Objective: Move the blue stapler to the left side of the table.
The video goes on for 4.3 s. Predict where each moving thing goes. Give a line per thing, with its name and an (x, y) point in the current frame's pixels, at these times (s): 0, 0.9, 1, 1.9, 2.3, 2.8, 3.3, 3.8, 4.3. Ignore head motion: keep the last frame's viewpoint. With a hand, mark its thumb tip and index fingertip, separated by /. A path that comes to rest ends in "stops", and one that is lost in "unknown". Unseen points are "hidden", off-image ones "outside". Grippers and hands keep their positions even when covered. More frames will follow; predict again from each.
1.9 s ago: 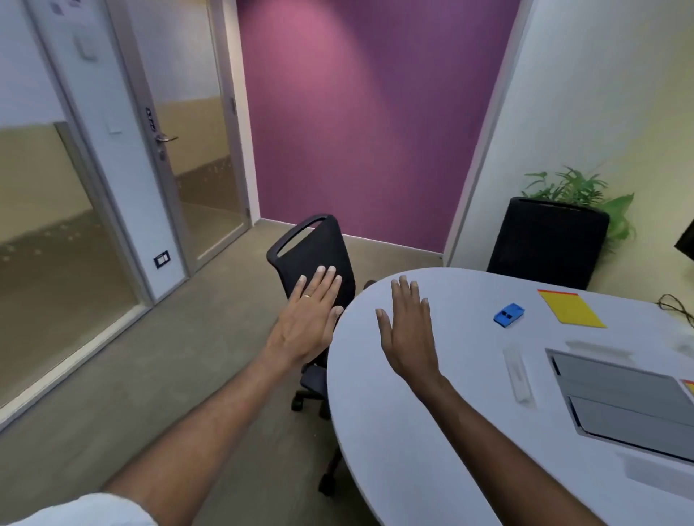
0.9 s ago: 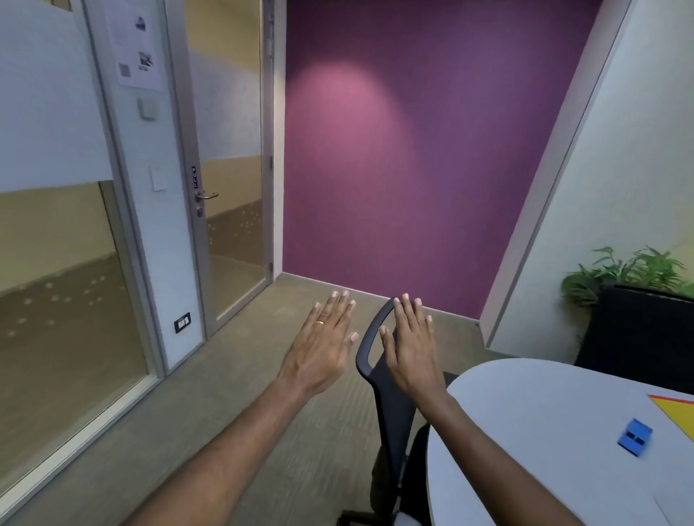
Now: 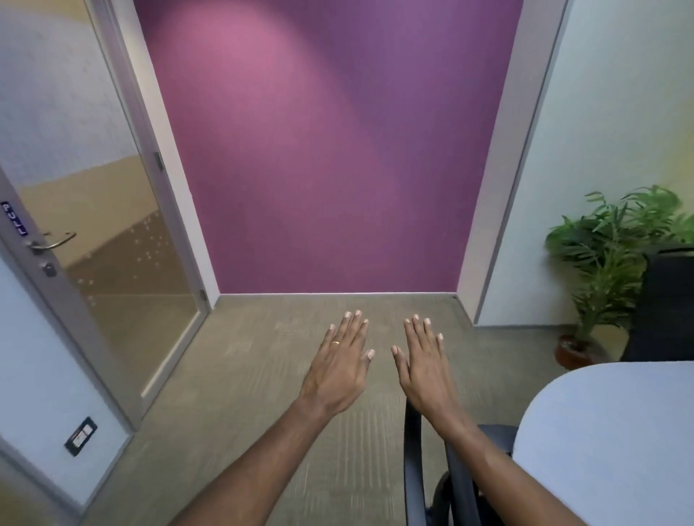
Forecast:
left hand: (369, 349)/(364, 316) (433, 267)/(440, 251) (446, 263)/(454, 248) (533, 261)/(553, 253) (588, 269)/(612, 263) (670, 250)/outside outside outside outside
right hand: (397, 347)/(410, 320) (463, 282)/(484, 274) (475, 277)/(497, 271) (547, 276)/(575, 280) (605, 282)/(636, 289) (680, 268)/outside outside outside outside

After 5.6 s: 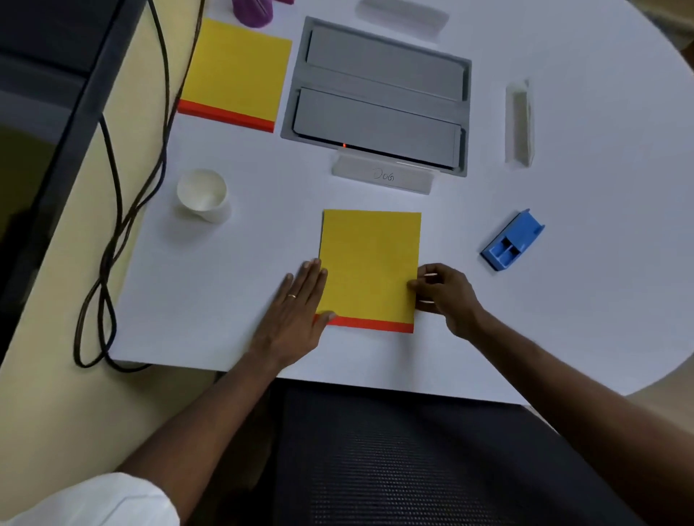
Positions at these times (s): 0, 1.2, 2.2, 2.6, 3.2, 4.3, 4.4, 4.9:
yellow notebook with red spine: (369, 269) (279, 88) (242, 77) (240, 76) stops
blue plastic stapler-like eraser: (512, 240) (512, 240) (512, 240) (512, 240) (512, 240) (513, 245) (509, 253) (479, 254)
left hand: (329, 309)/(318, 269) (295, 261)/(281, 225) (297, 261)/(283, 225) (297, 261)/(282, 225) (293, 263)/(282, 227) (497, 276)/(490, 236) (491, 273)/(488, 234) (447, 263)/(454, 228)
right hand: (412, 284)/(415, 278) (313, 102)/(313, 96) (265, 112)/(275, 96) (259, 111)/(271, 101) (343, 166)/(354, 130) (532, 262)/(541, 229) (529, 270)/(538, 234) (498, 270)/(500, 237)

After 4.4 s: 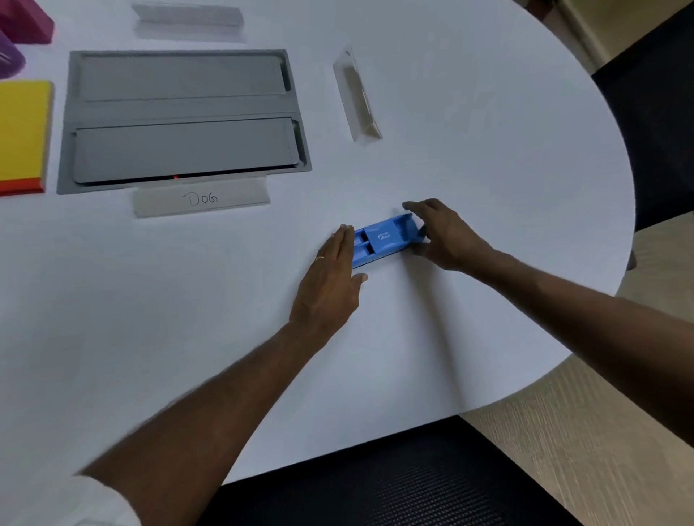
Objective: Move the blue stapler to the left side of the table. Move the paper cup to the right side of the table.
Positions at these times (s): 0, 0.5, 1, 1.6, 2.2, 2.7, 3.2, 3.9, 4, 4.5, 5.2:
blue plastic stapler-like eraser: (383, 237) (337, 253) (213, 261) (33, 236) outside outside outside stops
left hand: (364, 269)/(345, 225) (301, 277)/(294, 232) (143, 309)/(105, 265) (96, 317)/(67, 283) (95, 312)/(68, 280) (98, 314)/(68, 281) (101, 313)/(69, 280) outside outside outside outside
right hand: (412, 250)/(408, 206) (369, 264)/(359, 224) (261, 267)/(248, 227) (94, 246)/(91, 199) (1, 226)/outside outside outside outside outside outside outside

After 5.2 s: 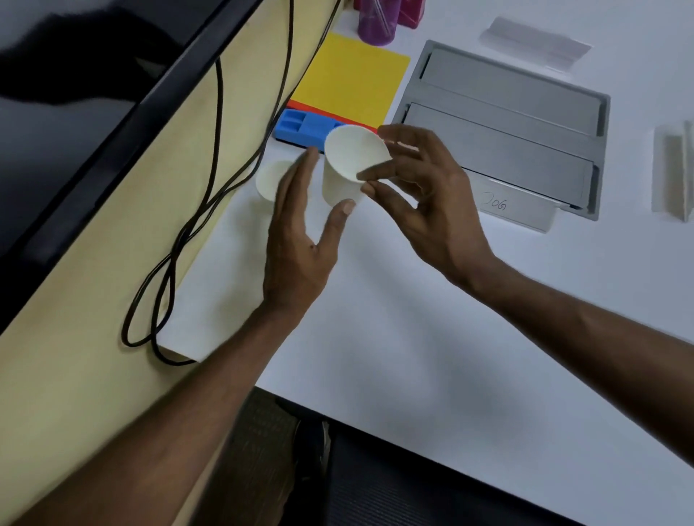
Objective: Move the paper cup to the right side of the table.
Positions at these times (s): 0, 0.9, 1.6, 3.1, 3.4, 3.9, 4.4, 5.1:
white paper cup: (352, 163) (486, 301) (474, 304) stops
white paper cup: (273, 182) (273, 182) (273, 182) (285, 163) (297, 149) (442, 205) hidden hidden
white paper cup: hidden hidden hidden (279, 204) (282, 189) stops
left hand: (346, 202)/(305, 160) (474, 326)/(470, 277) (399, 263)/(356, 211) (309, 210)/(254, 169) (307, 222)/(248, 180) (430, 252)/(421, 161) unknown
right hand: (369, 184)/(367, 176) (490, 332)/(520, 285) (443, 269)/(477, 215) (277, 191)/(302, 131) (292, 181)/(325, 120) (458, 273)/(523, 134) unknown

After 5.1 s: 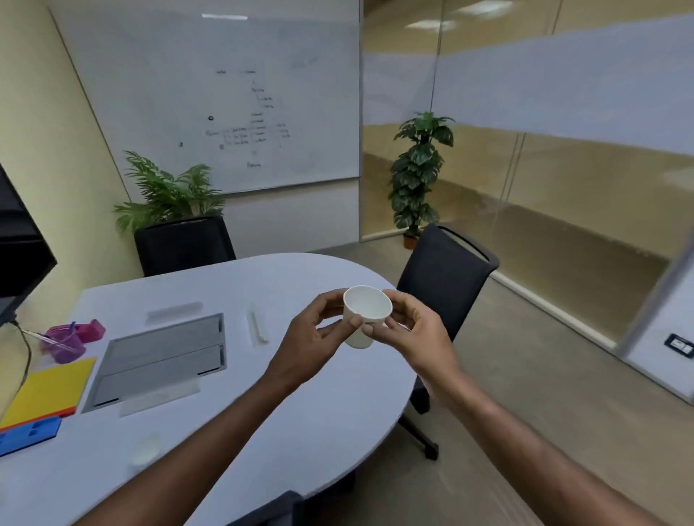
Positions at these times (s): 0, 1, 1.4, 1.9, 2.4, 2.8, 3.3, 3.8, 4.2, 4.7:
white paper cup: (365, 312) (359, 272) (336, 276) (321, 291) (318, 298) stops
left hand: (362, 318)/(356, 292) (362, 277)/(347, 268) (340, 279)/(324, 275) (327, 292)/(311, 290) (322, 299)/(308, 296) (317, 303)/(303, 302) (275, 331)/(254, 330) (195, 386)/(154, 378) (89, 451)/(23, 444) outside
right hand: (367, 329)/(381, 294) (360, 274)/(363, 263) (338, 275)/(339, 267) (332, 291)/(327, 282) (331, 298)/(326, 289) (337, 305)/(338, 297) (304, 336)/(293, 324) (228, 379)/(211, 356) (133, 417)/(109, 385) (38, 476)/(19, 437)

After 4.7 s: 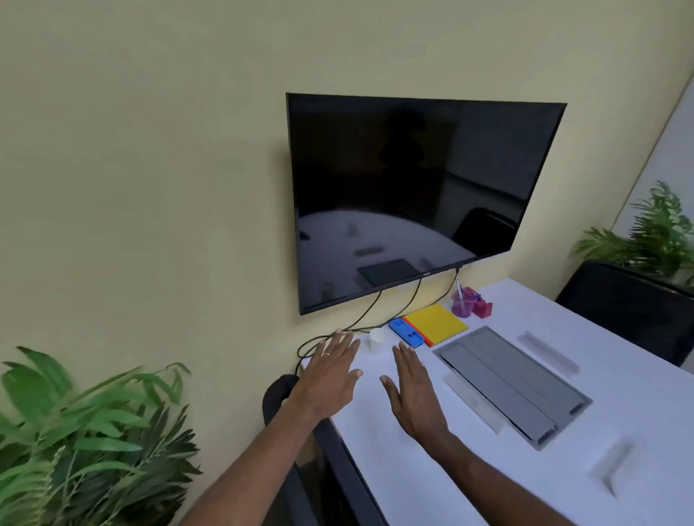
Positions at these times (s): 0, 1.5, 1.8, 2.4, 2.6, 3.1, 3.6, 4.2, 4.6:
white paper cup: (377, 339) (377, 339) (377, 339) (382, 343) (395, 348) (468, 387) outside hidden hidden
left hand: (357, 365)/(354, 333) (366, 348)/(371, 332) (369, 340)/(368, 327) (375, 341)/(375, 330) (386, 349)/(387, 334) (452, 393)/(465, 371) outside unknown
right hand: (384, 375)/(398, 345) (370, 347)/(386, 335) (372, 353)/(391, 337) (380, 351)/(397, 340) (391, 353)/(411, 343) (456, 396)/(491, 384) outside unknown

